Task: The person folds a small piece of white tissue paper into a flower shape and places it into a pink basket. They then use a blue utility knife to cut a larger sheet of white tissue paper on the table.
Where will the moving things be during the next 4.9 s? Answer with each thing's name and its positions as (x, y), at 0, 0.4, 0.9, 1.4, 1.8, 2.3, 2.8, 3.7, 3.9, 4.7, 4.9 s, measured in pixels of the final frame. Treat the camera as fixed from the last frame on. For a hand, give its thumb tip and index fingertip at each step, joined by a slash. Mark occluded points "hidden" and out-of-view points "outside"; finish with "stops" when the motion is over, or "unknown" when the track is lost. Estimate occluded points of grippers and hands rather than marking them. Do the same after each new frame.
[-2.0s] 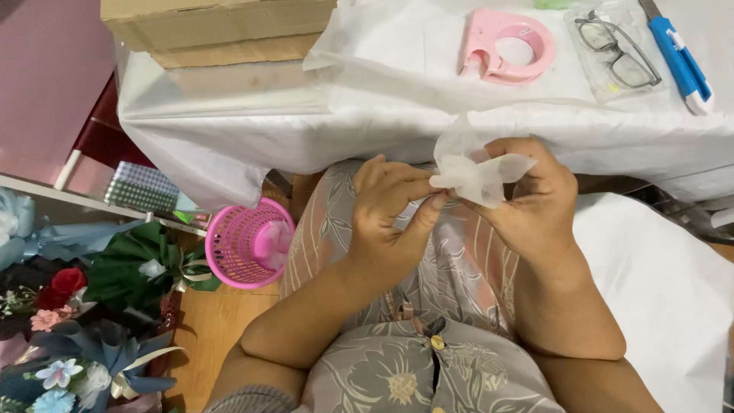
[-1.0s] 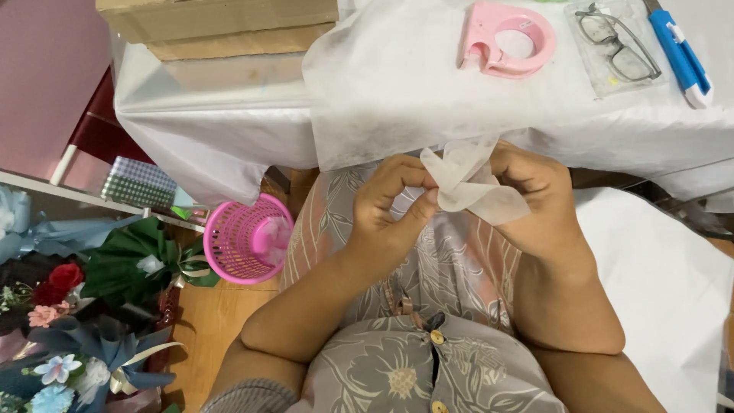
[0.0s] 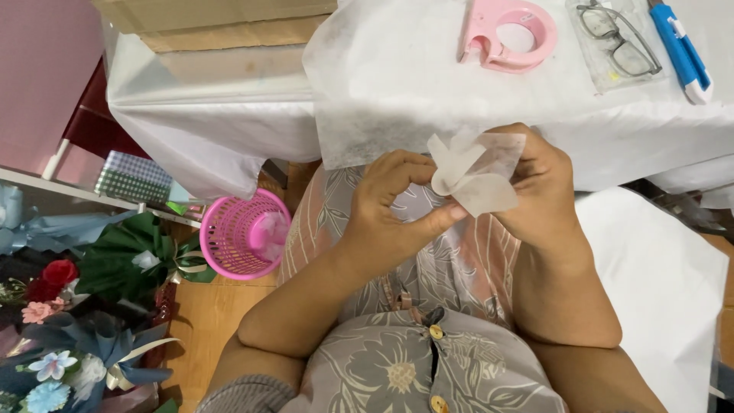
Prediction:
white tissue paper flower: (473, 173) (457, 169) (422, 152) (427, 163) (430, 136) (447, 145) (459, 152) (471, 182) (485, 194) (469, 197) (478, 176)
left hand: (464, 207)/(447, 183) (451, 192)/(433, 182) (439, 176)/(436, 173) (444, 180)/(442, 155) (437, 175)/(429, 167) (442, 178)/(441, 177) (440, 180)/(435, 176) (389, 241)/(467, 184) (392, 248)/(471, 201) (394, 247)/(472, 198) (385, 245)/(461, 196)
right hand: (454, 187)/(480, 154) (446, 188)/(467, 167) (455, 187)/(470, 161) (439, 189)/(454, 147) (447, 168)/(470, 130) (450, 180)/(477, 132) (451, 175)/(484, 131) (449, 169)/(531, 80) (445, 220)/(521, 87) (444, 199)/(515, 94) (439, 200)/(529, 82)

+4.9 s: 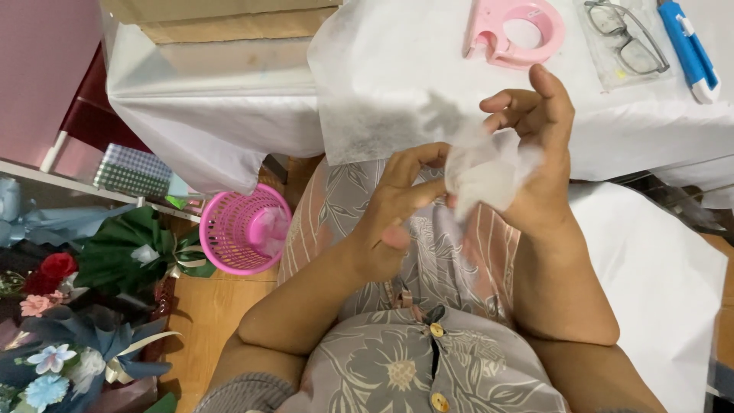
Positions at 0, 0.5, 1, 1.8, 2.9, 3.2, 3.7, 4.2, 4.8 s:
white tissue paper flower: (484, 171) (444, 184) (422, 181) (381, 187) (223, 214) (283, 211) stops
left hand: (389, 240)/(466, 192) (444, 198)/(449, 181) (425, 186)/(426, 176) (375, 184)/(376, 176) (142, 220)/(104, 200) (145, 218)/(113, 201) (186, 191)/(164, 167) (295, 159)/(293, 135) (425, 105)/(414, 60)
right hand: (443, 195)/(537, 75) (449, 167)/(523, 85) (486, 201)/(484, 141) (431, 169)/(435, 163) (257, 210)/(258, 208) (247, 218)/(245, 202) (273, 217)/(265, 208) (468, 55)/(467, 40) (483, 94)/(481, 74)

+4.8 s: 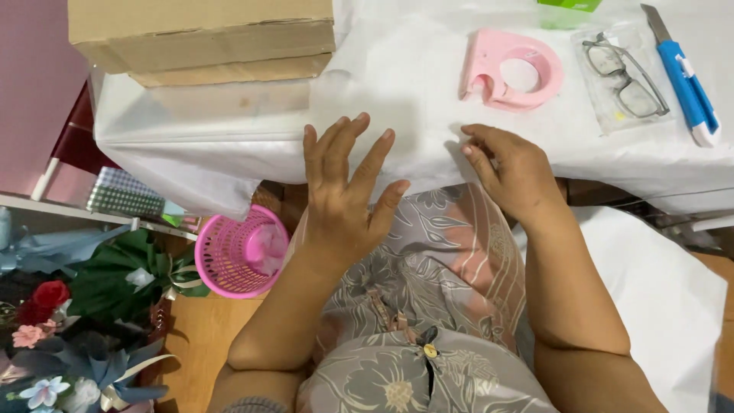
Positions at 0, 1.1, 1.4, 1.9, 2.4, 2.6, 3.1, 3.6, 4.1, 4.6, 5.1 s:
small white tissue paper piece: (384, 132) (417, 145) (397, 187) (412, 207) (419, 225) (419, 232) (433, 216) (429, 204) (423, 204) (439, 194) (441, 209)
left hand: (404, 179)/(391, 137) (344, 153)/(415, 140) (318, 153)/(418, 131) (322, 187)/(435, 156) (329, 259)/(427, 173) (328, 272)/(428, 173) (450, 251)/(442, 201) (425, 214)/(416, 186) (424, 214)/(412, 190) (430, 218)/(422, 193) (430, 223)/(421, 208)
right hand: (468, 151)/(466, 128) (426, 194)/(422, 181) (419, 236)/(415, 229) (468, 187)/(467, 179) (462, 194)/(496, 163) (462, 199)/(498, 162) (484, 198)/(529, 157) (560, 244)/(553, 156) (427, 218)/(441, 189) (451, 204)/(458, 191) (448, 209)/(460, 186)

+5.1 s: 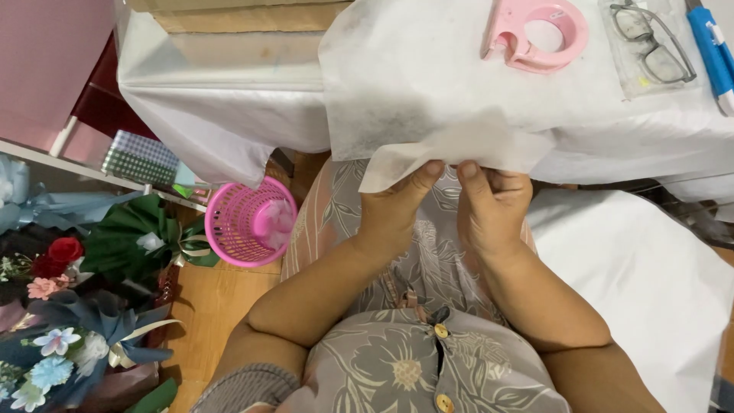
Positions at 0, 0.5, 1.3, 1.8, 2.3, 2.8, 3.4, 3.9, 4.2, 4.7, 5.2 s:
small white tissue paper piece: (453, 147) (451, 154) (456, 143) (448, 148) (455, 148) (449, 156) (455, 141) (465, 159) (464, 164) (454, 193) (455, 200)
left hand: (441, 166)/(432, 151) (446, 163)/(438, 158) (448, 158)/(440, 142) (444, 164)/(438, 152) (465, 173)/(443, 157) (458, 170)/(442, 154) (453, 172)/(450, 164) (459, 172)/(450, 164) (459, 175)/(453, 166) (449, 190)/(441, 197) (442, 195)/(445, 191)
right hand: (458, 158)/(471, 136) (459, 163)/(472, 143) (454, 161)/(470, 148) (461, 169)/(466, 153) (466, 164)/(476, 149) (458, 172)/(472, 169) (457, 172)/(476, 161) (458, 170)/(474, 155) (453, 171)/(473, 168) (451, 186)/(458, 183) (449, 193)/(461, 187)

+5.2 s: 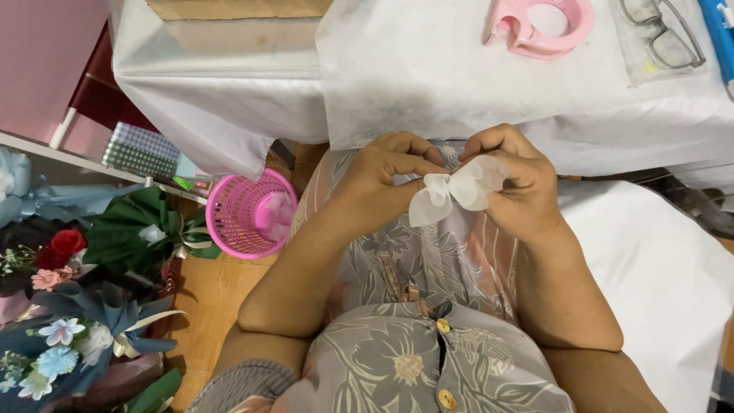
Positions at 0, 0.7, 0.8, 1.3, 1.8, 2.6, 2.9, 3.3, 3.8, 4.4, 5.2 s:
small white tissue paper piece: (455, 188) (439, 140) (440, 138) (442, 140) (457, 156) (445, 176) (452, 185) (427, 145) (434, 138) (434, 152) (421, 140)
left hand: (442, 183)/(445, 179) (456, 173)/(445, 154) (458, 166)/(449, 165) (462, 166)/(449, 154) (467, 171)/(457, 152) (457, 192)/(452, 177) (456, 205)/(451, 182) (445, 156)/(444, 154) (456, 161)/(449, 159) (457, 176)/(453, 153) (446, 162)/(442, 141)
right hand: (449, 181)/(461, 175) (450, 167)/(469, 148) (449, 168)/(465, 158) (454, 163)/(467, 159) (478, 157)/(472, 167) (451, 184)/(459, 180) (453, 190)/(446, 180) (433, 164)/(459, 158) (453, 153)/(460, 159) (452, 171)/(463, 167) (448, 165)/(452, 160)

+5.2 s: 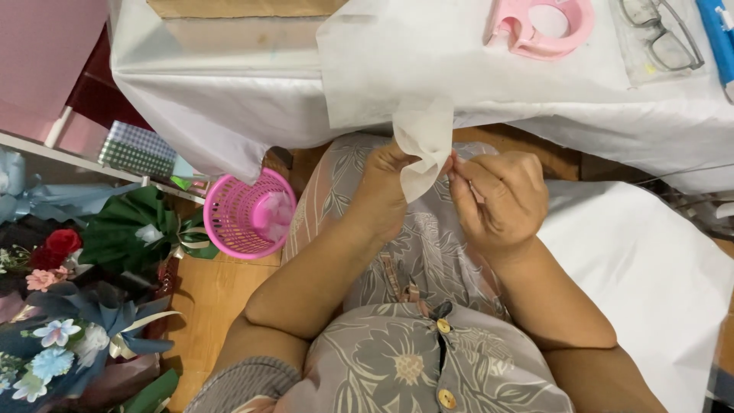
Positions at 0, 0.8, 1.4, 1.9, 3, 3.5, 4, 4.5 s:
small white tissue paper piece: (424, 143) (441, 154) (431, 119) (410, 114) (414, 120) (453, 99) (470, 156) (480, 166)
left hand: (449, 165)/(445, 144) (462, 178)/(452, 162) (458, 146)/(449, 130) (433, 131)/(423, 127) (445, 145)/(435, 137) (467, 149)/(467, 147) (469, 202)/(460, 210) (474, 212)/(470, 216)
right hand: (451, 169)/(456, 164) (462, 174)/(461, 177) outside outside outside (533, 158)/(536, 170) (485, 212)/(497, 213) (482, 214)/(521, 216)

